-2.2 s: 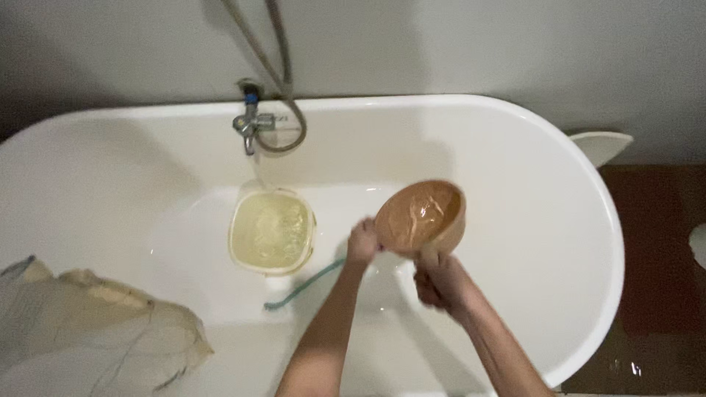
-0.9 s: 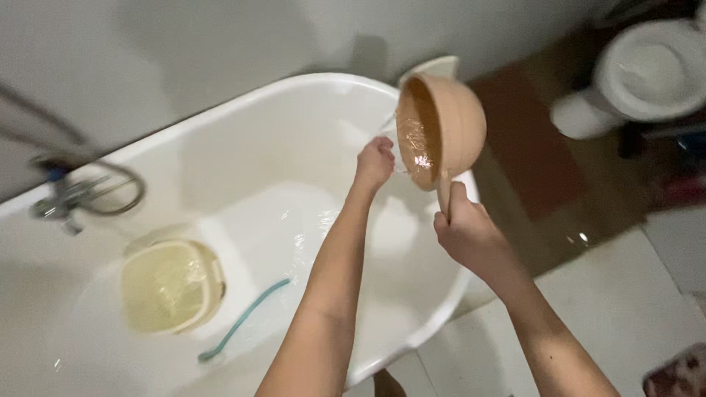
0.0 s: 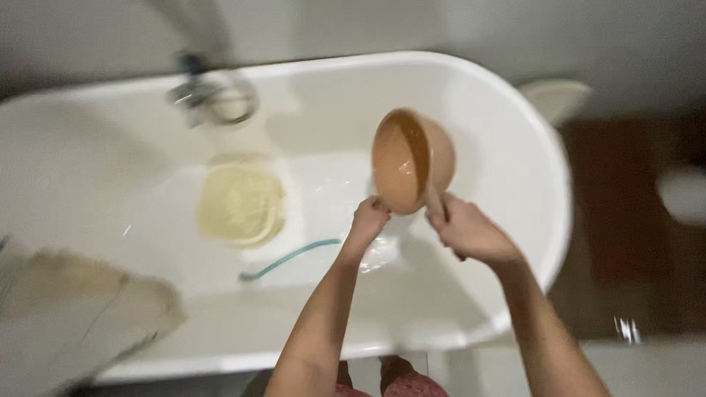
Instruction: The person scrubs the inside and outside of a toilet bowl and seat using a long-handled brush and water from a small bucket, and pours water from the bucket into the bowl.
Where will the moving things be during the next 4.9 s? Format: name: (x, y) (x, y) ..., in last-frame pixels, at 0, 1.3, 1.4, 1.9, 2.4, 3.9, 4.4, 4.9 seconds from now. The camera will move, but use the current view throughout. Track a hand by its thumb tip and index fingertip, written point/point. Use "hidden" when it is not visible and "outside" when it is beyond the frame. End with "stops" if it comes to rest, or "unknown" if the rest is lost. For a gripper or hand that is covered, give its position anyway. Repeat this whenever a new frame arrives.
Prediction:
orange plastic water dipper: (413, 162) (221, 171) (214, 175) (212, 179) (350, 218) outside outside outside
left hand: (388, 208)/(389, 203) (271, 221)/(267, 225) (266, 218)/(264, 220) (190, 205)/(183, 200) (313, 222)/(310, 202) outside outside outside
right hand: (429, 212)/(437, 218) (241, 196)/(234, 177) (234, 193)/(240, 182) (247, 214)/(254, 213) (374, 263)/(373, 283) outside outside outside

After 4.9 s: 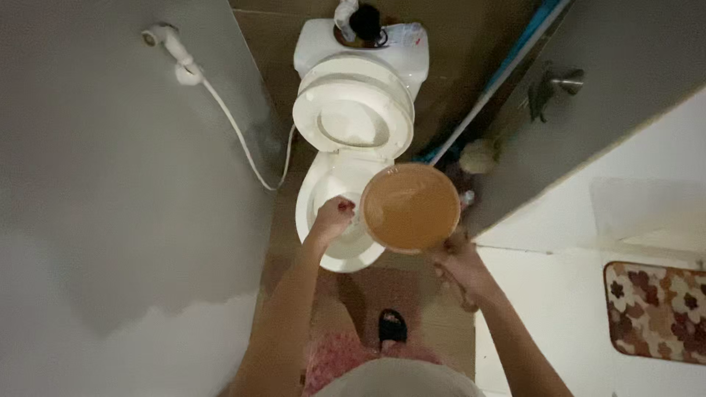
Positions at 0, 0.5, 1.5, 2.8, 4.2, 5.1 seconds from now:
orange plastic water dipper: (410, 210) (359, 73) (323, 15) (392, 60) (319, 121) (394, 213)
left hand: (352, 213)/(352, 212) (340, 99)/(336, 100) (319, 49)/(313, 57) (371, 79)/(375, 81) (297, 155)/(294, 161) (389, 251)/(382, 253)
right hand: (425, 252)/(430, 252) (361, 106)/(362, 117) (321, 41)/(320, 54) (365, 93)/(368, 103) (322, 163)/(332, 167) (397, 269)/(407, 262)

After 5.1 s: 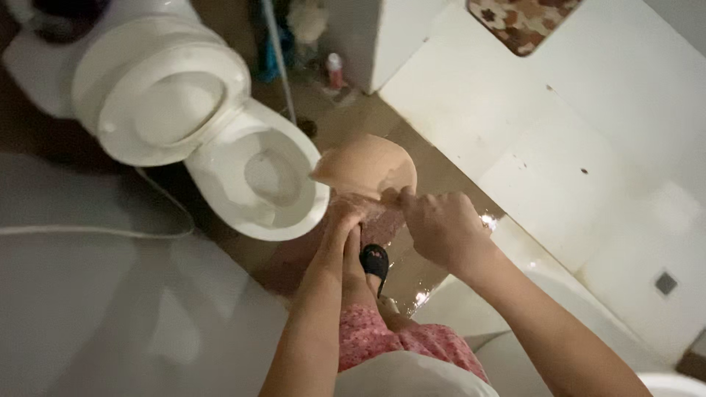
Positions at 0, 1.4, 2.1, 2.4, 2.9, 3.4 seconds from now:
orange plastic water dipper: (366, 169) (454, 137) (603, 342) outside outside outside
left hand: (371, 189)/(367, 195) (410, 144)/(405, 146) (574, 340)/(558, 337) outside outside outside
right hand: (420, 211)/(419, 195) (472, 192)/(464, 200) (579, 361)/(571, 351) outside outside outside

